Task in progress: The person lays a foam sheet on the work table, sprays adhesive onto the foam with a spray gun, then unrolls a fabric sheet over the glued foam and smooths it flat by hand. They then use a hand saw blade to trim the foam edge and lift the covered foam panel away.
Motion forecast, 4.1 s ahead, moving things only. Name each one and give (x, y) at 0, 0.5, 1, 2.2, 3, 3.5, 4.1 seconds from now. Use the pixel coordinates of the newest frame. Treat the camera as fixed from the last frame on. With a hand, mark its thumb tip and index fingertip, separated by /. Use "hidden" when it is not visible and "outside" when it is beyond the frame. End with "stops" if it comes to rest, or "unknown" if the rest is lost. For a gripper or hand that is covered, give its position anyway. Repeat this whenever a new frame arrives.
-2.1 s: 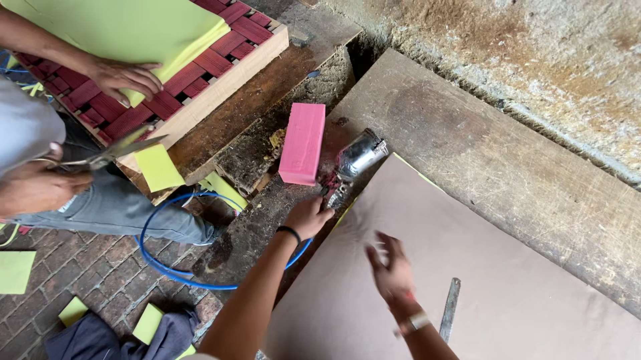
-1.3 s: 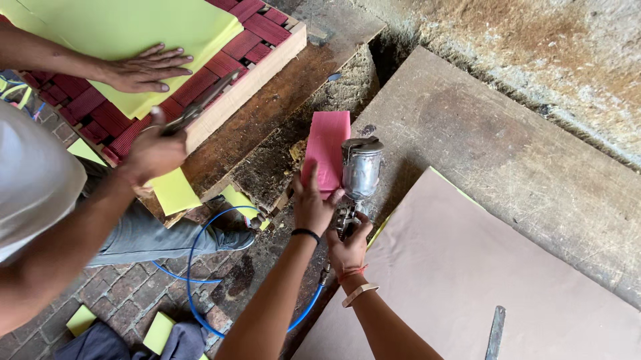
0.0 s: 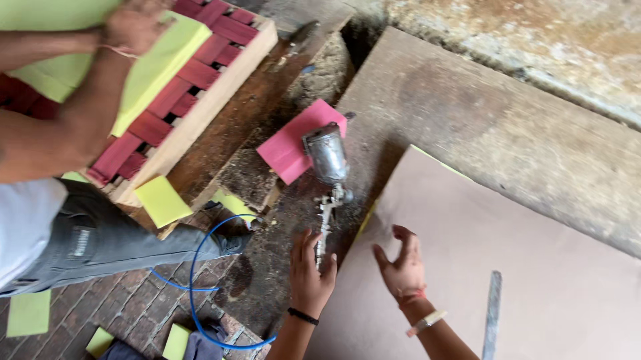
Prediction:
hand saw blade: (492, 316) (491, 344) (519, 240) (432, 152) (466, 175) (529, 204) (485, 178)
left hand: (332, 255)/(319, 233) (439, 274)/(441, 239) (427, 186)/(407, 153) (420, 179)/(394, 150) (419, 181)/(394, 152) (419, 182)/(395, 154) (413, 179)/(392, 151)
right hand: (377, 249)/(397, 230) outside (489, 279)/(487, 271) (453, 167)/(449, 166) (497, 189)/(484, 189) (562, 220)/(547, 213) (508, 198)/(502, 197)

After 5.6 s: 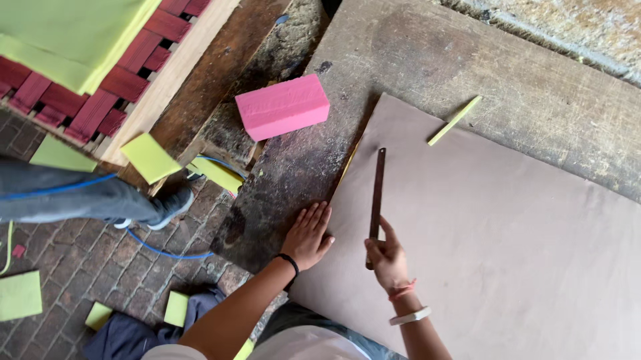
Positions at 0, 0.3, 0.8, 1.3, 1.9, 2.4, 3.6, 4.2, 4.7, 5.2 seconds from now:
hand saw blade: (377, 205) (357, 184) (364, 178) (364, 186) (345, 231) (352, 286) outside outside (524, 325) outside
thin yellow foam strip: (454, 120) (454, 120) (454, 120) (454, 120) (454, 120) (454, 120) (454, 120) (454, 120) (487, 152) outside
short yellow foam strip: hidden hidden (360, 171) (360, 171) (360, 171) (337, 213) outside hidden hidden hidden
left hand: (333, 235)/(329, 204) (317, 219)/(321, 203) (330, 181)/(338, 178) (384, 218)/(390, 206) (377, 213)/(380, 204) (345, 207)/(350, 193) outside (437, 247)/(440, 204) (436, 196)/(432, 160) outside
right hand: (368, 240)/(380, 214) (339, 229)/(358, 203) (350, 195)/(368, 180) (339, 203)/(349, 199) (320, 264)/(340, 248) (309, 323)/(338, 314) outside outside (481, 359)/(493, 349) outside

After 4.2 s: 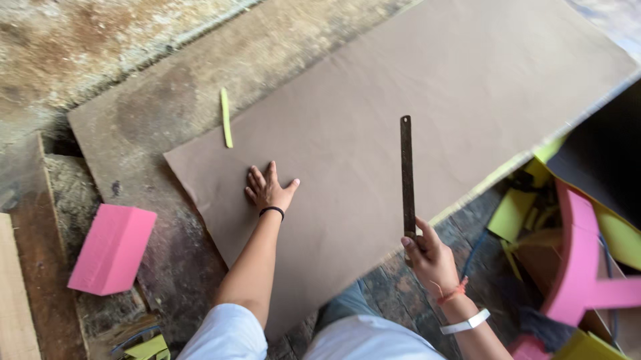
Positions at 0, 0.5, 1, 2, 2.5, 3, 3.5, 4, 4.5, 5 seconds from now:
hand saw blade: (408, 185) (374, 156) (449, 139) (635, 127) (521, 65) (425, 16) (356, 35) (378, 29) (390, 22) (402, 21)
thin yellow foam strip: (226, 118) (225, 118) (407, 179) (535, 154) hidden hidden hidden hidden hidden hidden
left hand: (299, 181)/(268, 159) (267, 157)/(237, 144) (437, 231)/(432, 207) (502, 147)/(503, 130) (441, 78)/(424, 60) (407, 49)/(383, 37) (394, 50)/(370, 39) (392, 54)/(369, 43) stops
right hand: (404, 241)/(411, 220) (378, 203)/(383, 188) (438, 188)/(443, 171) (612, 187)/(615, 180) (555, 102)/(554, 96) (468, 13)/(466, 11) (383, 19)/(377, 19) (394, 11)/(389, 16) outside/(407, 6) outside

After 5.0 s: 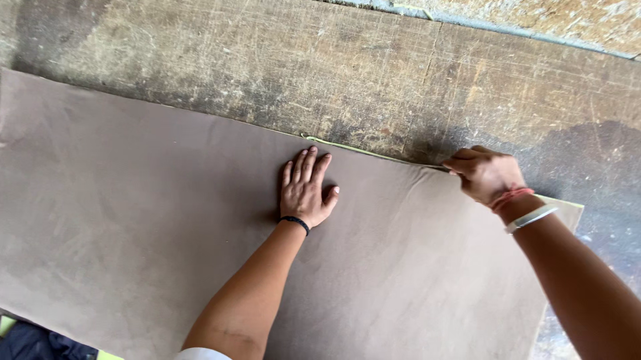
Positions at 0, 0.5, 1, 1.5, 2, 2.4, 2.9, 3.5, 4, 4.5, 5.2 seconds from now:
hand saw blade: (406, 161) (485, 122) (458, 136) (432, 151) (437, 233) (290, 242) (212, 170) (0, 155) (29, 154) outside outside
long thin yellow foam strip: (366, 152) (419, 72) (486, 59) stops
left hand: (334, 188)/(325, 154) (332, 187)/(324, 153) (336, 187)/(328, 154) (348, 195)/(340, 154) (246, 301)/(244, 273) outside/(166, 335) outside outside outside outside outside
right hand: (474, 166)/(453, 164) (507, 172)/(507, 165) (537, 210)/(536, 208) (460, 209)/(453, 201) (409, 264)/(412, 262) (293, 312)/(292, 307) (181, 269)/(181, 271) outside (0, 208)/(2, 207) (1, 221)/(17, 213) outside/(5, 211)

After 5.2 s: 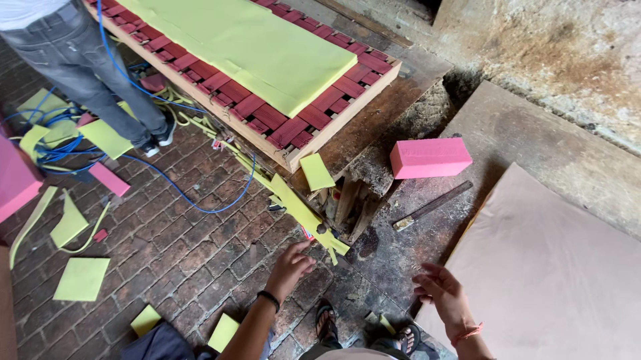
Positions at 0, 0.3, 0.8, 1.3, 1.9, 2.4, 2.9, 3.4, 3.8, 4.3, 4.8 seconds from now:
brown fabric-covered yellow foam panel: (546, 280) (546, 280) (546, 280) (546, 280) (546, 280) (546, 280) (546, 280) (546, 280) (546, 280) (546, 280) outside
left hand: (313, 256)/(307, 239) (305, 205)/(278, 175) (384, 270)/(385, 246) (425, 297)/(409, 282) (376, 271)/(368, 246) (378, 346)/(378, 342) (468, 348)/(468, 347) outside outside outside outside
right hand: (426, 279)/(429, 264) (493, 238)/(556, 215) (496, 315)/(559, 301) outside (526, 299)/(595, 279) outside/(439, 357) outside outside outside outside outside

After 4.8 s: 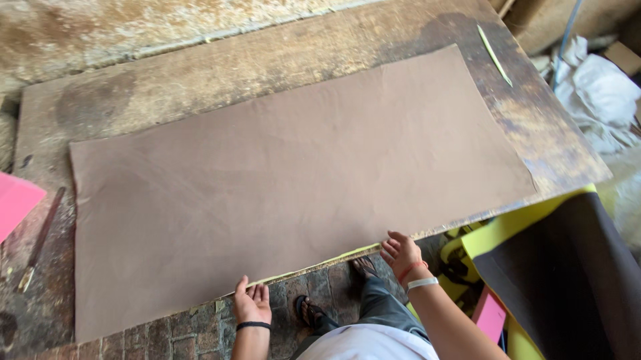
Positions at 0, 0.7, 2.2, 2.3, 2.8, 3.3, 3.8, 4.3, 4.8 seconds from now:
brown fabric-covered yellow foam panel: (295, 180) (325, 138) outside outside outside outside outside stops
left hand: (241, 272)/(246, 274) (297, 175)/(299, 157) outside outside outside outside outside outside outside
right hand: (392, 231)/(394, 234) (390, 166)/(388, 160) outside outside outside outside outside outside outside

